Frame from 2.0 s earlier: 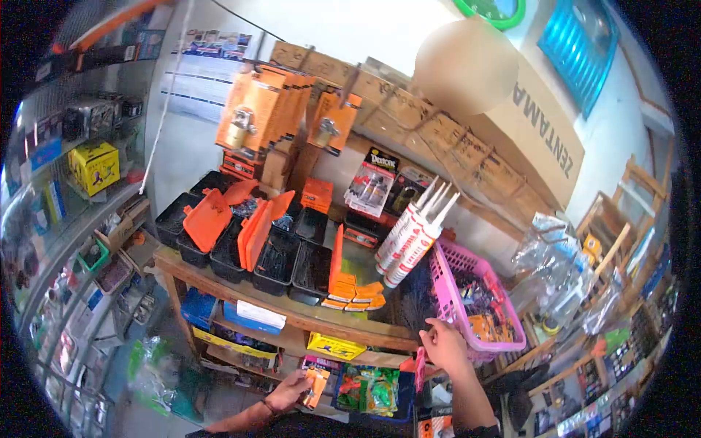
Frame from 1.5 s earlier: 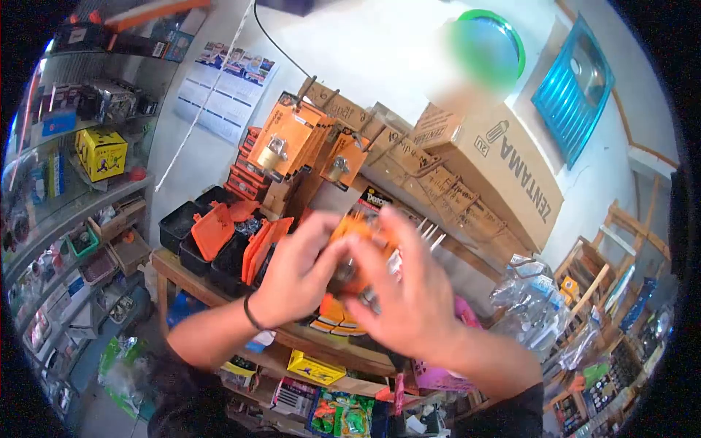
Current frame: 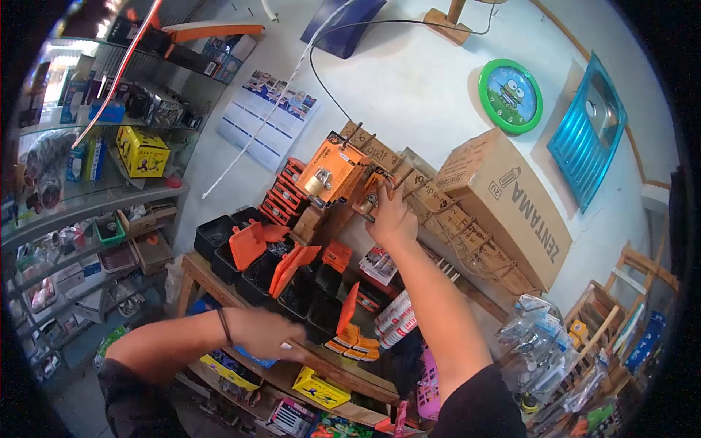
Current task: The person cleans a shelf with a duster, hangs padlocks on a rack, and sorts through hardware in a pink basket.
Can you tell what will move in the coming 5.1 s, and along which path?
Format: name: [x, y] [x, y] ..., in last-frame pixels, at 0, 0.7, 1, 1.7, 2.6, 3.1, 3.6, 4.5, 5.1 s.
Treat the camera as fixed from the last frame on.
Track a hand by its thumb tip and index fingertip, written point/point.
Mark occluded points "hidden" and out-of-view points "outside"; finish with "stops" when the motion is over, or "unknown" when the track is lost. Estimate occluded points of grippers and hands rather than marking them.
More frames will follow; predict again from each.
padlock on orange card: hidden hidden hidden hidden hidden hidden hidden [448, 387] [350, 427]
left hand: [310, 349]/[303, 332] [320, 383]/[317, 357] [352, 395]/[354, 375] [435, 394]/[431, 383] [452, 378]/[445, 375] [452, 374]/[445, 372] [454, 373]/[447, 371] [407, 380]/[407, 384] [352, 414]/[357, 430]
right hand: [371, 226]/[383, 184] [374, 290]/[377, 264] [385, 377]/[384, 359] [478, 373]/[483, 372] [461, 384]/[461, 381] [461, 385]/[461, 382] [463, 389]/[460, 382] [456, 378]/[458, 376] [364, 410]/[357, 407]

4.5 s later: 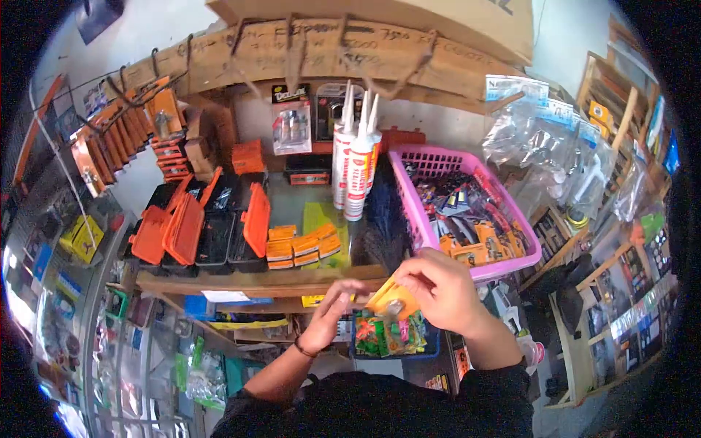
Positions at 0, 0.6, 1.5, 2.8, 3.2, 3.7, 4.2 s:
padlock on orange card: [392, 302] [323, 361] [331, 353] [348, 278] [354, 257] [380, 233] hidden
dark feather duster with pink handle: [386, 228] [386, 228] [386, 228] [389, 246] [391, 273] [370, 282] [372, 283]
left hand: [344, 293]/[361, 288] [319, 345]/[340, 357] [325, 343]/[341, 355] [350, 277]/[359, 278] [336, 236]/[363, 244] [355, 216]/[390, 226] [355, 216]/[386, 222]
right hand: [403, 280]/[406, 276] [327, 337]/[321, 334] [336, 340]/[328, 335] [394, 316]/[389, 319] [396, 333]/[396, 344] [395, 338]/[398, 351] [390, 341]/[394, 353]

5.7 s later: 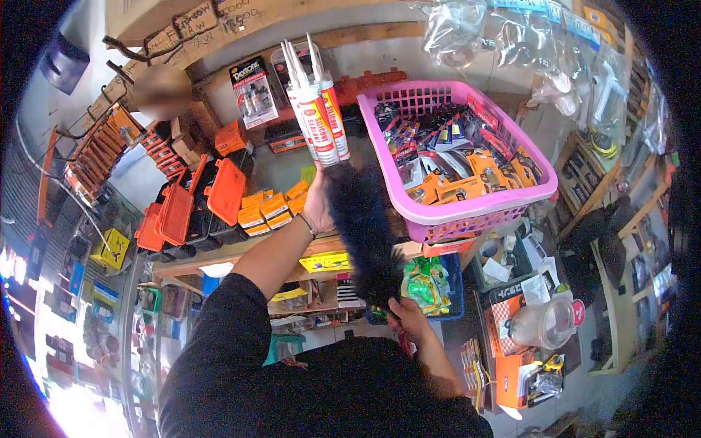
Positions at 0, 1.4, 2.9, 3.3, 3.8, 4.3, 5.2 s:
left hand: [317, 161]/[359, 169] [305, 173]/[348, 172] [319, 173]/[352, 172] [325, 171]/[362, 175] stops
right hand: [392, 296]/[393, 310] [381, 305]/[386, 320] [385, 307]/[388, 329] [388, 298]/[390, 316] [379, 303]/[380, 323] [379, 306]/[375, 326] [374, 301]/[376, 319]

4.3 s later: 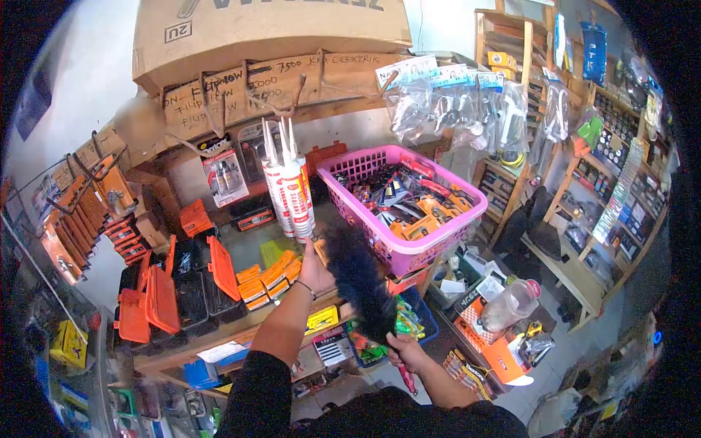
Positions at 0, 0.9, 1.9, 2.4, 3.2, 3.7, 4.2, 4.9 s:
padlock on orange card: [322, 252] hidden hidden [329, 236] [329, 236] [330, 236] hidden hidden
dark feather duster with pink handle: [360, 283] [349, 283] [353, 283] [348, 292] [346, 286] [343, 291] [351, 285] [344, 284]
right hand: [388, 334]/[391, 351] [384, 331]/[390, 345] [389, 328]/[394, 341] [387, 337]/[397, 349] [386, 331]/[394, 345] [384, 334]/[391, 347] [386, 330]/[395, 343] [393, 320]/[402, 331]

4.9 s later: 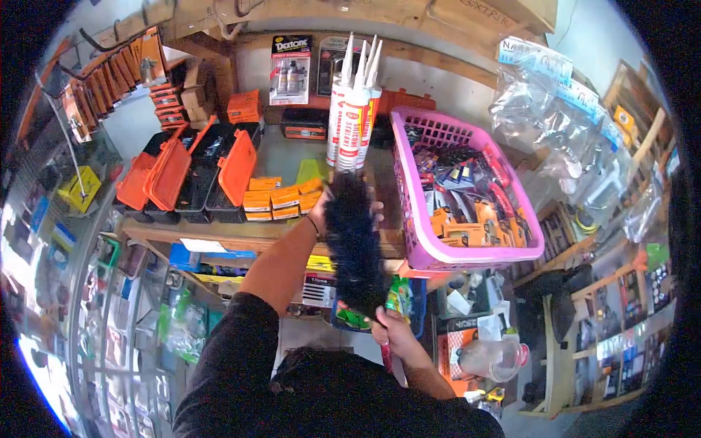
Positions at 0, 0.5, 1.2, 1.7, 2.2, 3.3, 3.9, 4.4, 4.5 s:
dark feather duster with pink handle: [355, 243] [374, 245] [361, 249] [364, 246] [380, 241] [371, 231] [375, 234] [359, 234] [368, 232]
right hand: [381, 308]/[382, 323] [391, 307]/[385, 322] [391, 309]/[384, 322] [386, 308]/[379, 321] [395, 301]/[385, 315] [386, 294]/[377, 309] [385, 299]/[382, 314] [376, 301]/[370, 313] [376, 299]/[368, 311]

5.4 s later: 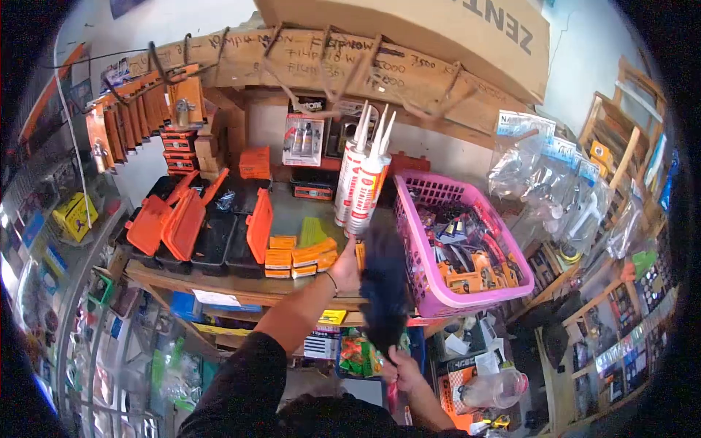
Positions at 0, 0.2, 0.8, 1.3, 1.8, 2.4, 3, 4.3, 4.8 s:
dark feather duster with pink handle: [384, 283] [388, 289] [380, 283] [380, 292] [365, 294] [382, 287] [383, 294] [375, 292] [384, 285]
right hand: [393, 345]/[395, 359] [396, 345]/[395, 358] [399, 339]/[394, 354] [397, 346]/[386, 359] [392, 349]/[388, 362] [396, 346]/[389, 360] [390, 352]/[379, 364] [392, 346]/[385, 360] [399, 341]/[390, 356]

